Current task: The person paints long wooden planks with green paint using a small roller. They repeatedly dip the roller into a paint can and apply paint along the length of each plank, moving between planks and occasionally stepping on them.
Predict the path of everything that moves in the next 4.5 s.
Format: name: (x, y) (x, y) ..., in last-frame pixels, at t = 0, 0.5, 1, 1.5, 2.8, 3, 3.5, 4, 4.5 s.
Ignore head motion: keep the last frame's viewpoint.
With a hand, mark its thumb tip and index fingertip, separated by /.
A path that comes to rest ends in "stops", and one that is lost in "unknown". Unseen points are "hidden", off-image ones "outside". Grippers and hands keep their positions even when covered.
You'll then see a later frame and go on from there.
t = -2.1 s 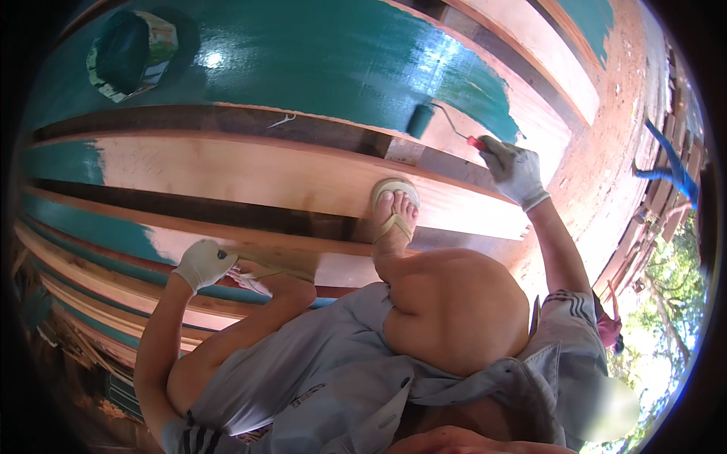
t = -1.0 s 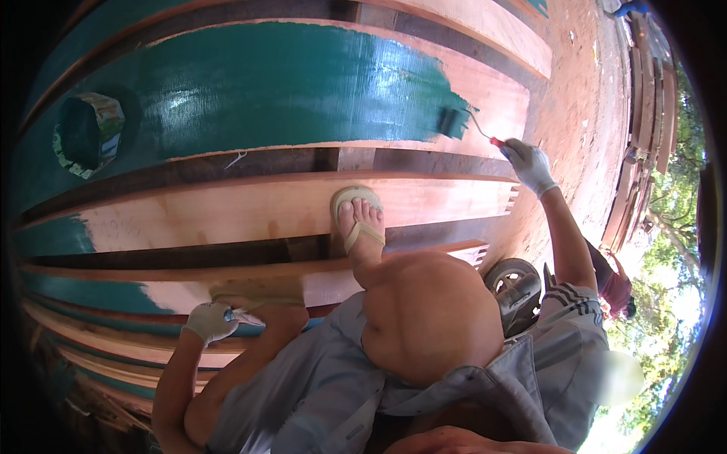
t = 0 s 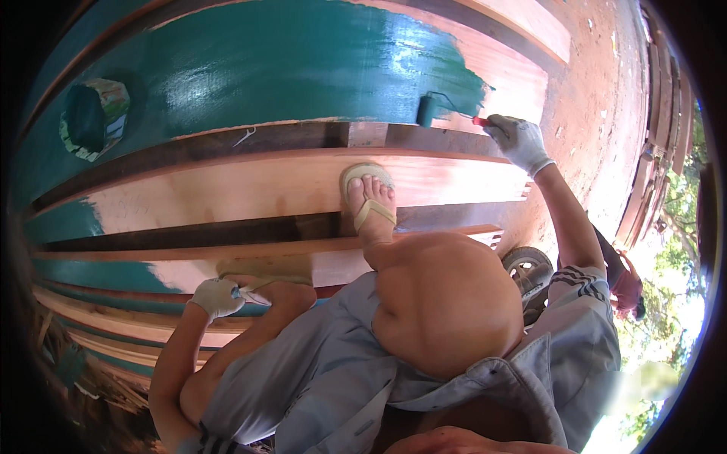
small paint roller with red handle: (452, 108) (460, 71) (292, 2) (467, 32) (523, 88) (536, 87) outside outside outside
left hand: (242, 300)/(232, 296) (244, 300)/(233, 295) (243, 299)/(233, 295) (244, 301)/(235, 298) (242, 303)/(235, 296) (244, 299)/(239, 289) (274, 135)/(272, 108) (324, 33)/outside (465, 103)/(464, 71)
right hand: (488, 127)/(489, 125) (499, 92)/(500, 95) outside (499, 48)/(503, 53) (532, 97)/(541, 113) (544, 107)/(552, 119) outside outside outside

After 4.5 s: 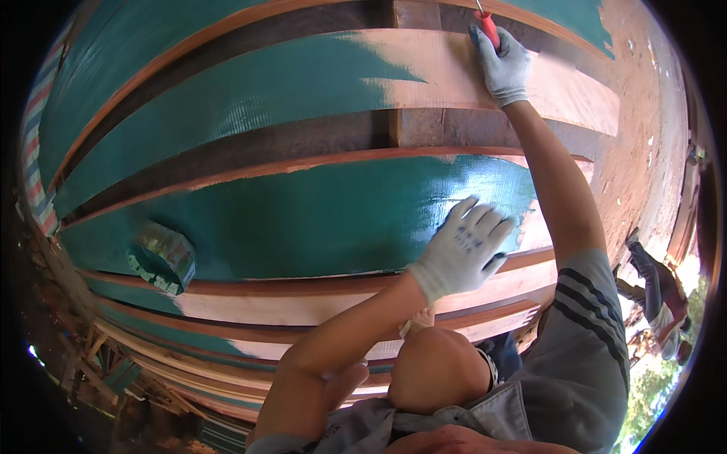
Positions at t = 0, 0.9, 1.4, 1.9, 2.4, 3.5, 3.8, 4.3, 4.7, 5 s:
small paint roller with red handle: (484, 16) (304, 227) (229, 196) (412, 227) (560, 217) (425, 61) (560, 100) (511, 99) (496, 201) (503, 197)
left hand: (498, 259)/(502, 221) (301, 348)/(299, 346) (304, 349)/(303, 345) (301, 351)/(298, 351) (306, 353)/(301, 354) (309, 337)/(301, 337) (325, 328)/(319, 324) (331, 309)/(326, 308) (330, 302)/(317, 282) (342, 295)/(331, 274)
right hand: (472, 29)/(482, 37) (339, 240)/(354, 226) (261, 201)/(277, 184) (455, 246)/(464, 237) (564, 249)/(565, 246) (463, 77)/(473, 74) (569, 110)/(577, 116) (526, 155)/(520, 147) (493, 246)/(486, 244) (516, 254)/(520, 224)

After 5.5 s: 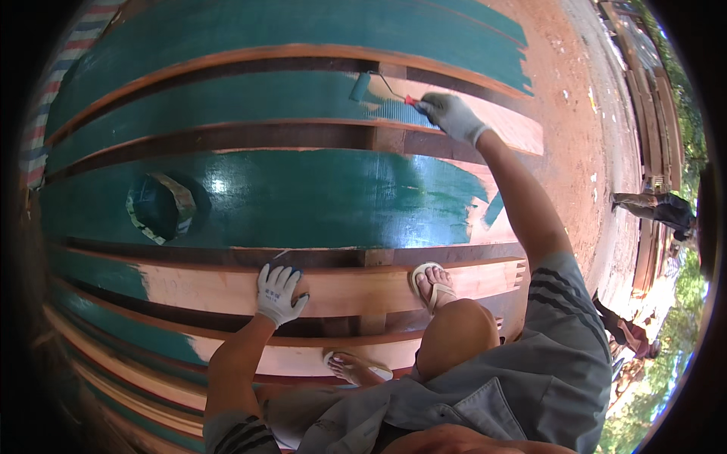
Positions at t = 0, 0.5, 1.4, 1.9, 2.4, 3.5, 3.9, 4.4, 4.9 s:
small paint roller with red handle: (387, 89) (472, 115) (167, 196) (164, 204) (155, 199) (473, 202) (496, 213) (424, 96) (523, 131)
left hand: (303, 297)/(297, 274) (302, 265)/(298, 269) (321, 258)/(312, 262) (320, 260)/(312, 262) (318, 261)/(310, 264) (302, 273)/(296, 273) (298, 274)/(293, 273) stops
right hand: (414, 103)/(420, 109) (490, 123)/(501, 132) (187, 183)/(189, 171) (174, 190)/(187, 176) (174, 181)/(191, 193) (499, 222)/(497, 208) (515, 232)/(516, 226) (454, 111)/(452, 103) (540, 141)/(538, 134)

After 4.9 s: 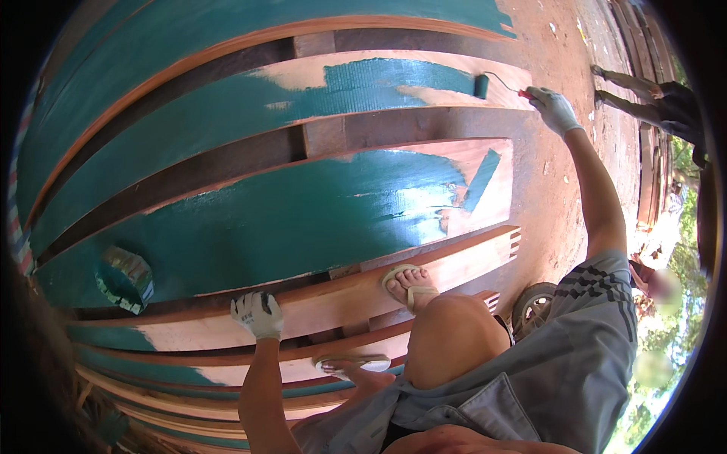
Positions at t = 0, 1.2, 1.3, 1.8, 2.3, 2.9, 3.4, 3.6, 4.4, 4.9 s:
small paint roller with red handle: (504, 85) (410, 52) (415, 40) (567, 44) hidden (610, 76) (644, 109) (653, 96) (452, 31) (264, 64)
left hand: (268, 298)/(262, 296) (303, 282)/(298, 283) (311, 281)/(303, 280) (353, 413)/(353, 413) outside/(378, 451) (543, 336)/(542, 327) (547, 338)/(552, 329) (582, 297)/(590, 296) (584, 170)/(575, 173) (573, 188)/(570, 187)
right hand: (527, 97)/(524, 88) (452, 57)/(450, 47) (454, 52)/(456, 45) (618, 135)/(587, 140) unknown

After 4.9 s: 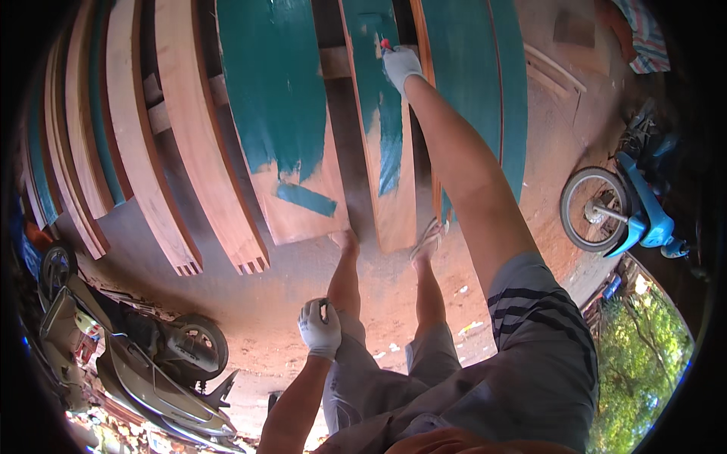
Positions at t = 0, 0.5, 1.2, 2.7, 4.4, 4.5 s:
small paint roller with red handle: (381, 33) (392, 188) (371, 68) (385, 177) (392, 222) (392, 225)
left hand: (327, 310)/(325, 307) (345, 315)/(341, 312) (346, 316)/(342, 313) (341, 316)/(338, 311) (354, 343)/(349, 339) (353, 341)/(349, 338)
right hand: (373, 52)/(374, 63) (393, 212)/(391, 213) (375, 89)/(373, 99) (386, 199)/(389, 206) (395, 243)/(397, 248) (395, 249)/(397, 253)

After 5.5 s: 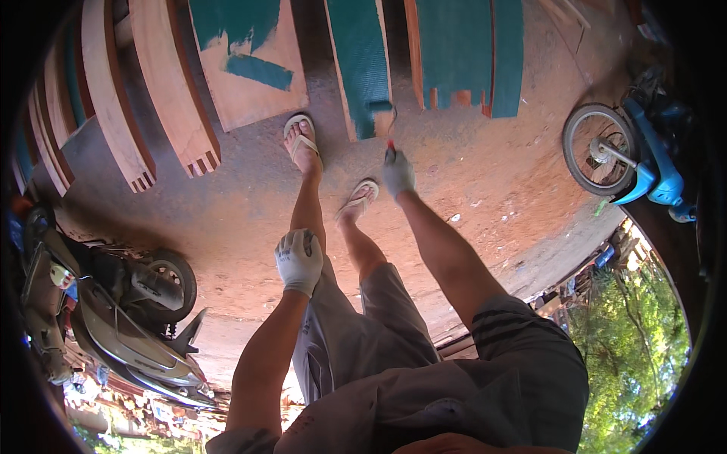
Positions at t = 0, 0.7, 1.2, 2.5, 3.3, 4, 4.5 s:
small paint roller with red handle: (389, 127) (360, 20) (349, 5) (363, 37) (361, 119) (372, 142) (366, 147)
left hand: (312, 239)/(306, 232) (317, 197)/(308, 190) (296, 177)/(291, 172) (305, 188)/(301, 183) (296, 195)/(293, 187) (308, 233)/(302, 226) (309, 227)/(303, 220)
right hand: (387, 145)/(389, 152) (368, 41)/(369, 51) (351, 23)/(341, 37) (368, 60)/(357, 75) (369, 140)/(358, 153) (382, 162)/(370, 173) (378, 170)/(370, 179)

